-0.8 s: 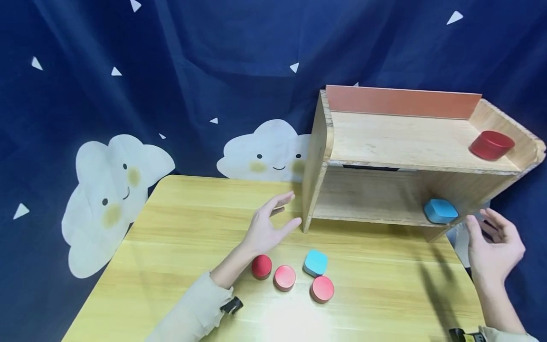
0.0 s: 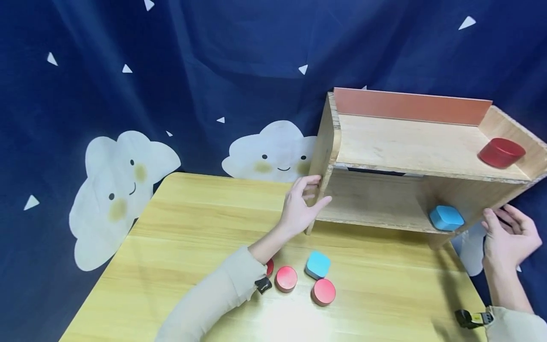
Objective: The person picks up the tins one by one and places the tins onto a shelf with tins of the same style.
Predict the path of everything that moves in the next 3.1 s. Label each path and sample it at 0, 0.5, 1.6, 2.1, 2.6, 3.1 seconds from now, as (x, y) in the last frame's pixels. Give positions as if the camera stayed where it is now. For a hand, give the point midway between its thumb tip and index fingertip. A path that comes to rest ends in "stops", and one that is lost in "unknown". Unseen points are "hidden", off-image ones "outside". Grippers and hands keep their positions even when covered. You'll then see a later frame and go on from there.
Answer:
wooden two-tier shelf: (415, 164) (414, 164) (413, 165) (406, 165) (395, 164) (381, 165)
left hand: (325, 187) (326, 181) (326, 181) (317, 181) (306, 180) (294, 181)
right hand: (496, 207) (490, 207) (490, 206) (482, 207) (473, 205) (459, 205)

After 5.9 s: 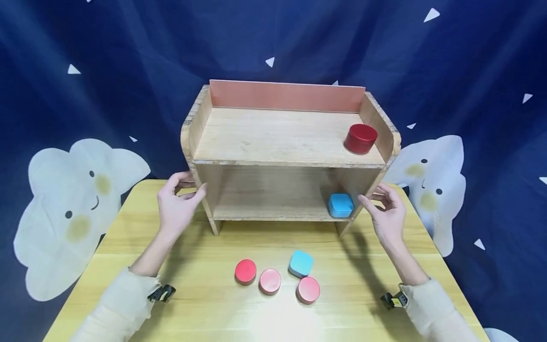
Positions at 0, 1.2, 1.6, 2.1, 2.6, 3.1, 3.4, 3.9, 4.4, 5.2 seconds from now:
round red tin: (245, 272) (245, 272) (245, 272) (245, 272) (245, 272) (245, 271) (245, 270) (248, 263) (259, 251) (285, 229)
left hand: (197, 181) (215, 236) (230, 251) (241, 267) (244, 272) (244, 276) (245, 276) (247, 268) (256, 258) (281, 232)

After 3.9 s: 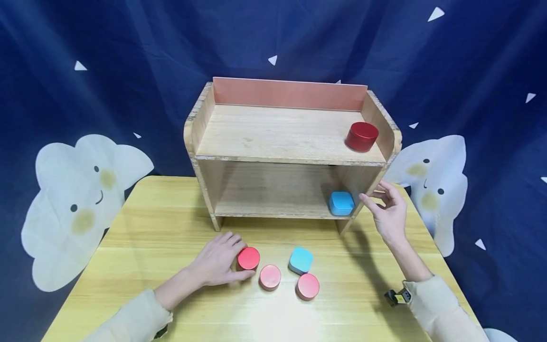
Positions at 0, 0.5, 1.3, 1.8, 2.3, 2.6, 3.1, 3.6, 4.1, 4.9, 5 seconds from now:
round red tin: (249, 258) (259, 247) (285, 225) (297, 191) (310, 164) (319, 150) (328, 143) (330, 138) stops
left hand: (248, 264) (257, 254) (281, 228) (294, 195) (308, 169) (317, 154) (325, 144) (328, 138) (329, 135) (324, 138) (320, 139)

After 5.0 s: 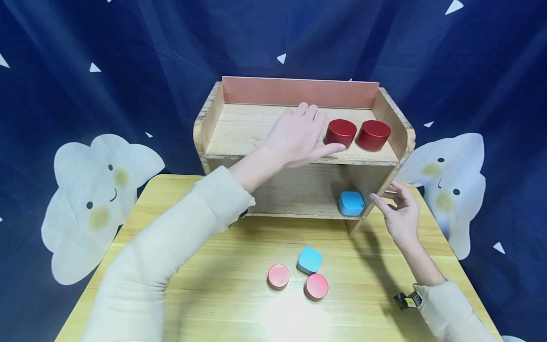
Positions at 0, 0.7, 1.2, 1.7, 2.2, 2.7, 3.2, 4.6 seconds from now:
left hand: (330, 138) (313, 148) (305, 165) (299, 202) (288, 232) (282, 256) (280, 274) (278, 282)

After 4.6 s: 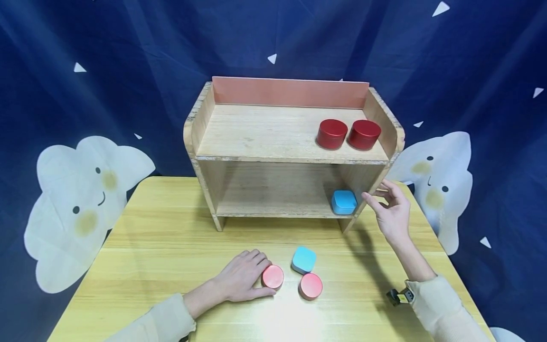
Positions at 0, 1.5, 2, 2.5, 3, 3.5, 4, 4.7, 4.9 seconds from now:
round red tin: (273, 277) (274, 268) (275, 252) (280, 237) (286, 219) (290, 190) (294, 161) (295, 138) (296, 137)
left hand: (272, 282) (272, 273) (273, 257) (278, 241) (283, 222) (285, 193) (290, 165) (291, 141) (293, 140)

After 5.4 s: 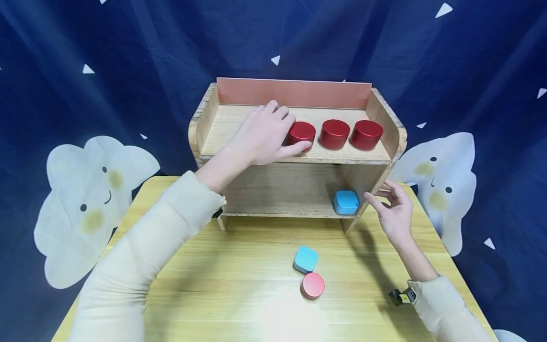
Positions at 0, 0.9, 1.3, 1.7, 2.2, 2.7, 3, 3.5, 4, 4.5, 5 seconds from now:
left hand: (298, 134) (299, 132) (289, 142) (289, 150) (285, 173) (295, 212) (301, 237) (302, 256) (303, 258) stops

